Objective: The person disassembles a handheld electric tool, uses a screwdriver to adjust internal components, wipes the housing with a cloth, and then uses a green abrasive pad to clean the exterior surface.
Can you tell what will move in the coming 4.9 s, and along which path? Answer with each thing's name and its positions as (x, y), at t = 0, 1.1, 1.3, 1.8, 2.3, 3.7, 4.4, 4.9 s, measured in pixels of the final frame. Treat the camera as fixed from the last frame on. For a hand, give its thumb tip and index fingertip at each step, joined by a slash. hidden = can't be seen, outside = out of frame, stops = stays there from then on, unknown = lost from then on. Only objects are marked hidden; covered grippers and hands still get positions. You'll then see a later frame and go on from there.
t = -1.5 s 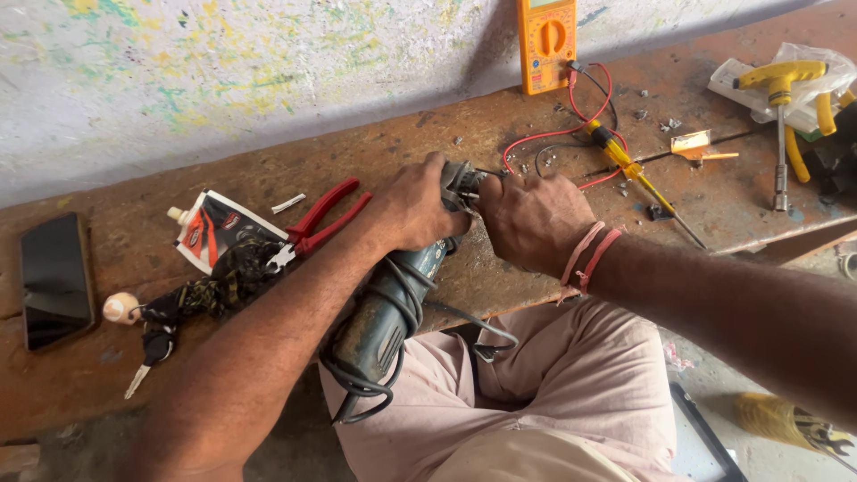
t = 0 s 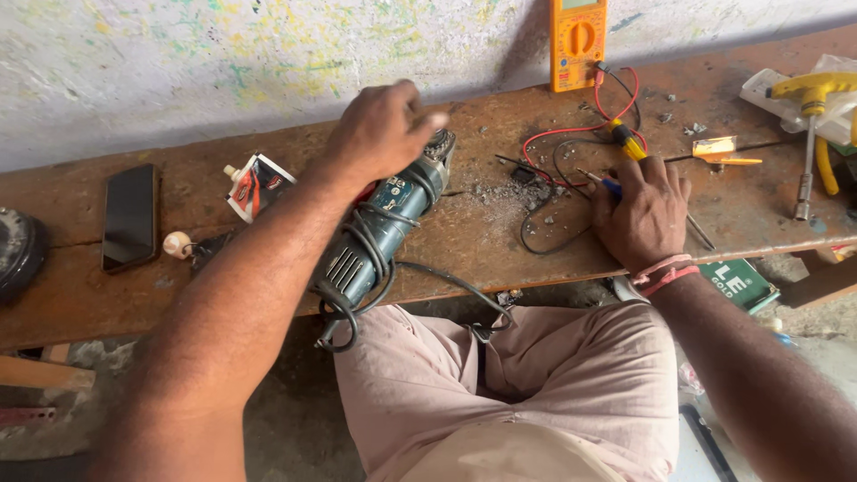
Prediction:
dark teal angle grinder: (379, 230) (379, 228) (381, 226) (381, 226) (373, 239) (378, 208) stops
yellow screwdriver with black band: (636, 153) (636, 153) (636, 153) (636, 153) (639, 154) (720, 101) (597, 220) (585, 215)
left hand: (440, 125)/(413, 123) (435, 147)/(448, 119) (446, 120)/(436, 100) (434, 155)/(453, 128) (437, 223)/(405, 142) (514, 206)/(514, 173) (494, 176)/(480, 124) (491, 176)/(474, 133)
right hand: (597, 190)/(617, 169) (601, 190)/(617, 181) (601, 191)/(618, 181) (603, 188)/(618, 179) (628, 177)/(641, 170) (631, 162)/(629, 142) (519, 172)/(516, 163) (509, 163)/(509, 161)

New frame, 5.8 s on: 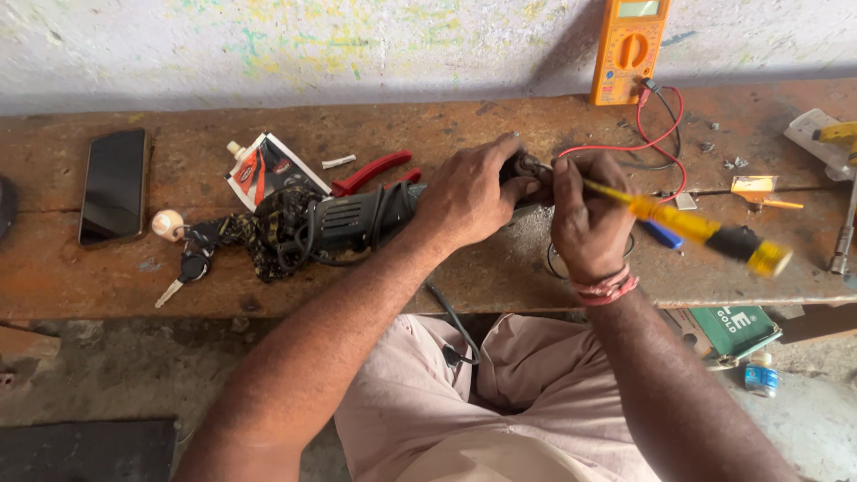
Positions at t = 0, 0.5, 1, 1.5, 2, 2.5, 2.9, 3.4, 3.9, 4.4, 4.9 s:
yellow screwdriver with black band: (652, 210) (662, 216) (632, 238) (637, 238) (632, 224) (658, 269) (663, 265) (646, 211) (652, 200) (615, 259) (604, 253)
left hand: (526, 190)/(513, 147) (514, 188)/(516, 149) (518, 189)/(513, 145) (523, 189)/(510, 149) (521, 188)/(511, 156) (522, 188)/(501, 168) (550, 195)/(513, 161) (533, 189)/(512, 163) (534, 192)/(511, 165) (532, 188)/(511, 157) (532, 186)/(508, 162)
right hand: (564, 166)/(562, 175) (571, 170)/(562, 180) (552, 177)/(551, 190) (559, 178)/(558, 191) (553, 173)/(553, 184) (591, 204)/(585, 209) (595, 200)/(587, 203) (556, 165)/(554, 175) (561, 163)/(560, 175) (548, 190)/(546, 195) (550, 184)/(547, 194)

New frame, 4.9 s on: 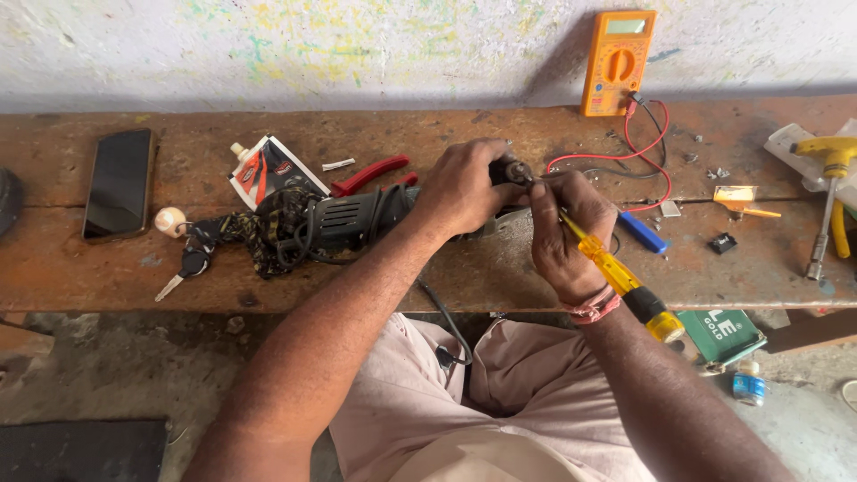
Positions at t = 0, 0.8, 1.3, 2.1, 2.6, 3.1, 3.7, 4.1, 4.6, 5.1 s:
dark teal angle grinder: (402, 210) (402, 206) (404, 205) (404, 206) (434, 222) (432, 218) (423, 210) (417, 207) (406, 206) (405, 208)
yellow screwdriver with black band: (596, 252) (695, 248) (585, 252) (583, 256) (583, 255) (585, 254) (654, 293) (678, 288) (610, 250) (625, 246)
left hand: (528, 187)/(506, 164) (529, 198)/(513, 144) (529, 183)/(512, 155) (547, 186)/(511, 145) (529, 184)/(549, 155) (519, 186)/(536, 171) (528, 276)/(508, 270) (483, 208)/(483, 172) (511, 231)/(487, 165) (511, 231)/(487, 162)
right hand: (545, 184)/(542, 194) (619, 174)/(594, 177) (538, 199)/(543, 175) (534, 201)/(542, 179) (542, 203)/(547, 177) (539, 201)/(545, 178) (573, 277)/(569, 269) (615, 237)/(612, 234) (562, 210)/(563, 206) (573, 202)/(571, 206)

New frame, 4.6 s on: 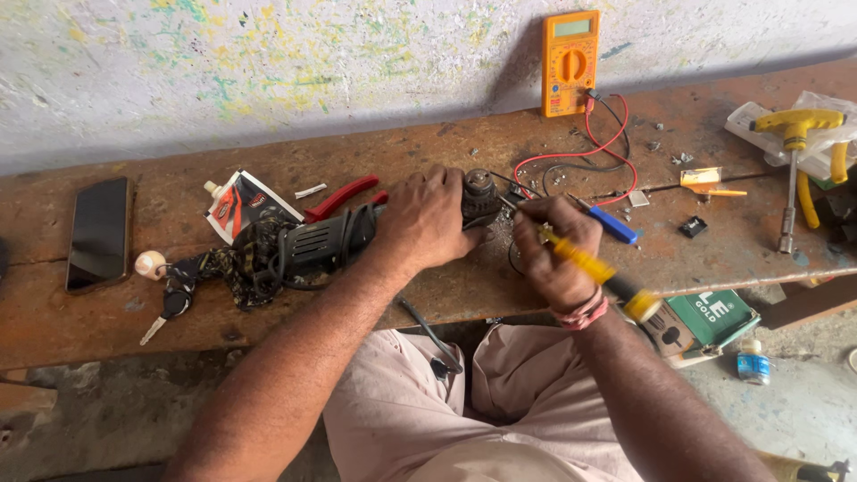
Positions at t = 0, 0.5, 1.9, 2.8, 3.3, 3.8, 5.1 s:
yellow screwdriver with black band: (573, 253) (587, 248) (587, 226) (598, 206) (589, 222) (582, 225) (566, 240)
right hand: (524, 219)/(525, 215) (534, 209)/(533, 213) (521, 189)/(529, 207) (533, 167)/(529, 184) (520, 186)/(529, 212) (510, 190)/(521, 215) (487, 211)/(498, 220)

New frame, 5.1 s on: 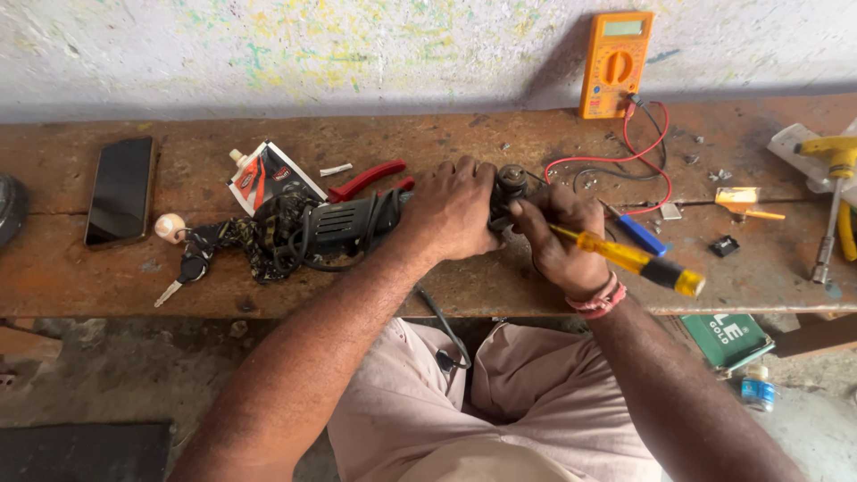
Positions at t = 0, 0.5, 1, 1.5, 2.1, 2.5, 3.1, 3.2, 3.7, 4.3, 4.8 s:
yellow screwdriver with black band: (597, 245) (610, 256) (611, 283) (550, 307) (555, 304) (547, 307) (545, 308) (543, 306) (619, 257) (562, 281) (570, 284)
left hand: (492, 245)/(478, 174) (489, 241)/(477, 174) (490, 241)/(478, 172) (476, 227)/(476, 175) (477, 230)/(477, 171) (476, 229)/(475, 176) stops
right hand: (517, 207)/(528, 218) (526, 210)/(535, 219) (537, 226)/(547, 228) (510, 239)/(517, 231) (512, 235)/(518, 231) (509, 235)/(517, 229) (511, 237)/(517, 231) (511, 235)/(518, 232) (538, 212)/(542, 222) (506, 222)/(514, 220) (512, 223)/(518, 221)

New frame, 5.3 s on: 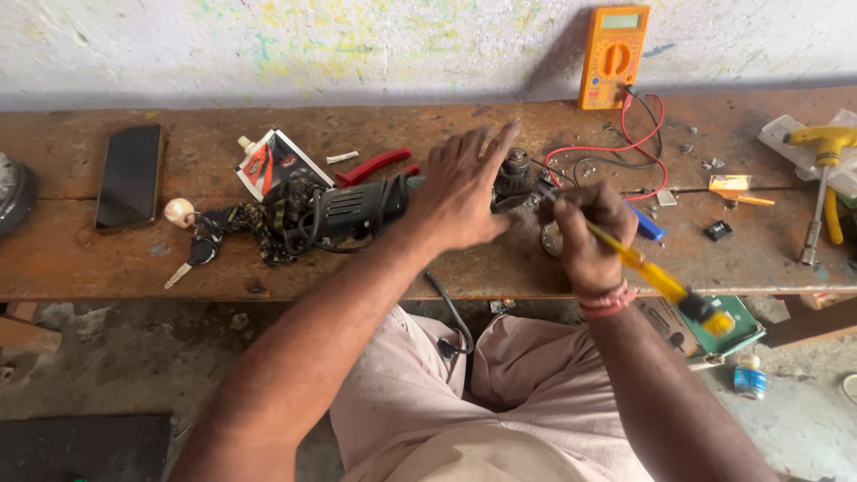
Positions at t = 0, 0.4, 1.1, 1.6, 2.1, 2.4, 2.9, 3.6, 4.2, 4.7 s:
yellow screwdriver with black band: (637, 262) (654, 274) (667, 253) (587, 250) (704, 299) (669, 290) (636, 246) (640, 240) stops
dark patterned rag: (277, 221) (277, 221) (277, 221) (277, 221) (277, 221) (289, 218) (385, 118) (556, 290) (530, 163) (540, 175)
left hand: (513, 215)/(511, 125) (517, 274)/(502, 269) (458, 187)/(454, 153) (486, 225)/(486, 149) (316, 160)/(308, 131) (261, 203)/(267, 184) (277, 99)/(286, 84) (536, 336)/(545, 292) (493, 234)/(469, 145) (475, 217)/(463, 150)
right hand: (552, 207)/(558, 216) (556, 259)/(565, 258) (591, 207)/(592, 216) (551, 197)/(555, 205) (657, 225)/(657, 223) (635, 231)/(646, 224) (671, 211)/(668, 191) (566, 274)/(535, 282) (548, 182)/(537, 171) (537, 229)/(527, 195)

